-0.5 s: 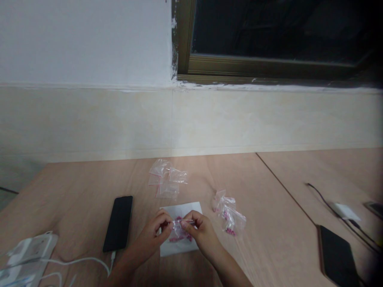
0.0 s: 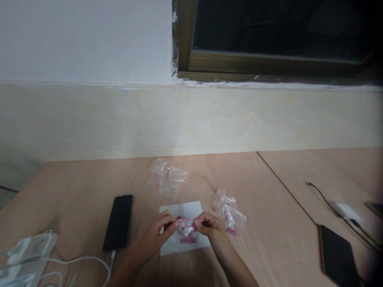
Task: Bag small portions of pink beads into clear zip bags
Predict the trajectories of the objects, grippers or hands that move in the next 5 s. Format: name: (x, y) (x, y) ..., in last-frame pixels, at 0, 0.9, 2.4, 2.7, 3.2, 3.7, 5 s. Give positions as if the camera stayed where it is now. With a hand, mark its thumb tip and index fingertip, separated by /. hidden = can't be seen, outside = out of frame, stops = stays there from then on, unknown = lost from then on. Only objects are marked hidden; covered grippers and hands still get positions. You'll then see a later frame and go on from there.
clear zip bag with pink beads: (187, 230) (224, 196) (226, 200) stops
clear zip bag: (169, 190) (167, 190) (176, 250) (175, 241) (177, 247) (170, 232) (173, 233)
left hand: (176, 225)/(177, 231) (161, 193)/(163, 193) (177, 246)/(175, 254) (171, 242)/(170, 240) (181, 265)/(185, 232) (172, 245)/(172, 222) (177, 244)/(176, 222)
right hand: (196, 221)/(199, 229) (218, 195)/(218, 191) (178, 243)/(182, 248) (181, 247)/(186, 249) (183, 239)/(190, 246) (198, 229)/(195, 224) (190, 232)/(187, 232)

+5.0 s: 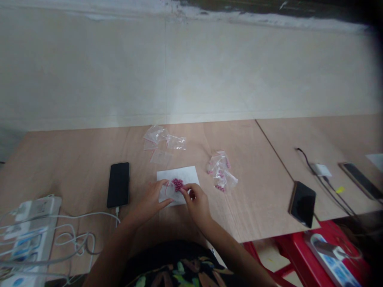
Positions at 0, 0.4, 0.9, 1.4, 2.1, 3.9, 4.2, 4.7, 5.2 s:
right hand: (183, 191)/(181, 191) (190, 195)/(187, 192) (185, 190)/(183, 189) (189, 187)/(188, 186) (183, 201)/(179, 196) (187, 229)/(185, 232) (187, 233)/(185, 237) (171, 191)/(168, 191) (192, 190)/(189, 186)

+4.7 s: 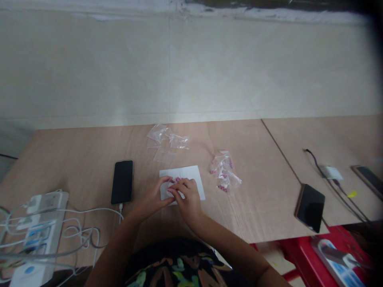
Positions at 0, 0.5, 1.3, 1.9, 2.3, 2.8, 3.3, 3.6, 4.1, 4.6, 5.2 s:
right hand: (174, 189)/(171, 189) (195, 189)/(191, 185) (185, 186)/(185, 184) (188, 195)/(186, 195) (191, 189)/(190, 191) (191, 180)/(191, 183) (180, 182)/(179, 182) (195, 178)/(195, 181) (176, 185)/(174, 180) (185, 188)/(186, 186) (189, 194)/(186, 194)

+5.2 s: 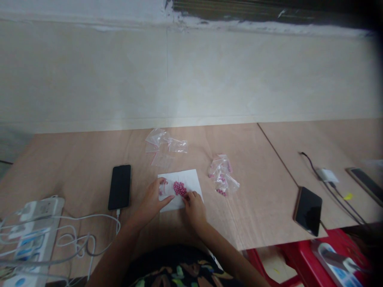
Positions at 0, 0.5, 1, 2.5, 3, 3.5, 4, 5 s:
clear zip bag: (166, 187) (168, 189) (174, 190) (180, 194) (176, 193) (178, 192) (177, 192) (175, 194)
left hand: (172, 196)/(166, 182) (173, 195)/(168, 181) (167, 189)/(167, 189) (176, 191)/(177, 197) (169, 190)/(169, 194) (172, 192)/(172, 194) (175, 191)/(175, 193) (172, 191)/(168, 201)
right hand: (187, 199)/(184, 199) (173, 194)/(177, 186) (184, 188)/(181, 189) (184, 189)/(183, 189) (185, 186)/(186, 188) (183, 188)/(182, 188) stops

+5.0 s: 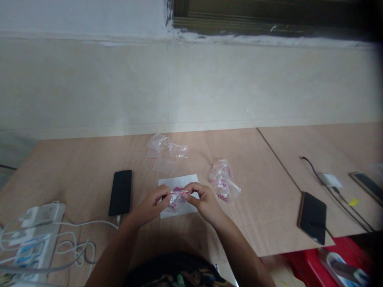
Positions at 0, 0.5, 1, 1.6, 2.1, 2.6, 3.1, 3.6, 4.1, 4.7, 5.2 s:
clear zip bag: (176, 199) (176, 206) (181, 201) (178, 200) (216, 177) (208, 170) stops
clear zip bag: (163, 166) (163, 166) (163, 166) (163, 166) (163, 166) (165, 170) (172, 197) (174, 201) (169, 201) (165, 191) (166, 193)
left hand: (173, 196)/(169, 206) (179, 198)/(179, 206) (174, 196)/(171, 204) (169, 194)/(166, 200) (157, 169)/(158, 166) (157, 173)/(156, 173) (174, 206)/(173, 203) (172, 202)/(171, 209) (165, 199)/(174, 190) (168, 199)/(168, 184) (167, 201)/(168, 188)
right hand: (182, 195)/(182, 195) (180, 197)/(183, 199) (187, 192)/(189, 196) (188, 190)/(188, 191) (224, 169)/(223, 171) (219, 167)/(221, 166) (175, 196)/(175, 204) (176, 201)/(181, 206) (179, 201)/(183, 205) (191, 192)/(189, 188) (186, 190)/(184, 190)

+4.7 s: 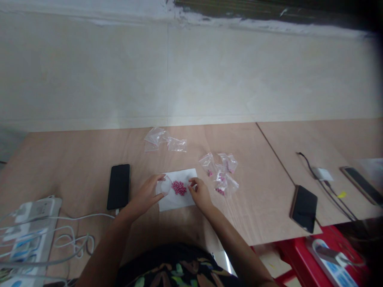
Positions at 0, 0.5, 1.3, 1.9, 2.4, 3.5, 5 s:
right hand: (190, 185)/(188, 182) (184, 184)/(182, 184) (183, 180)/(178, 178) (182, 180)/(181, 181) (178, 180)/(175, 179) (177, 179)/(176, 180) (175, 185)/(173, 185)

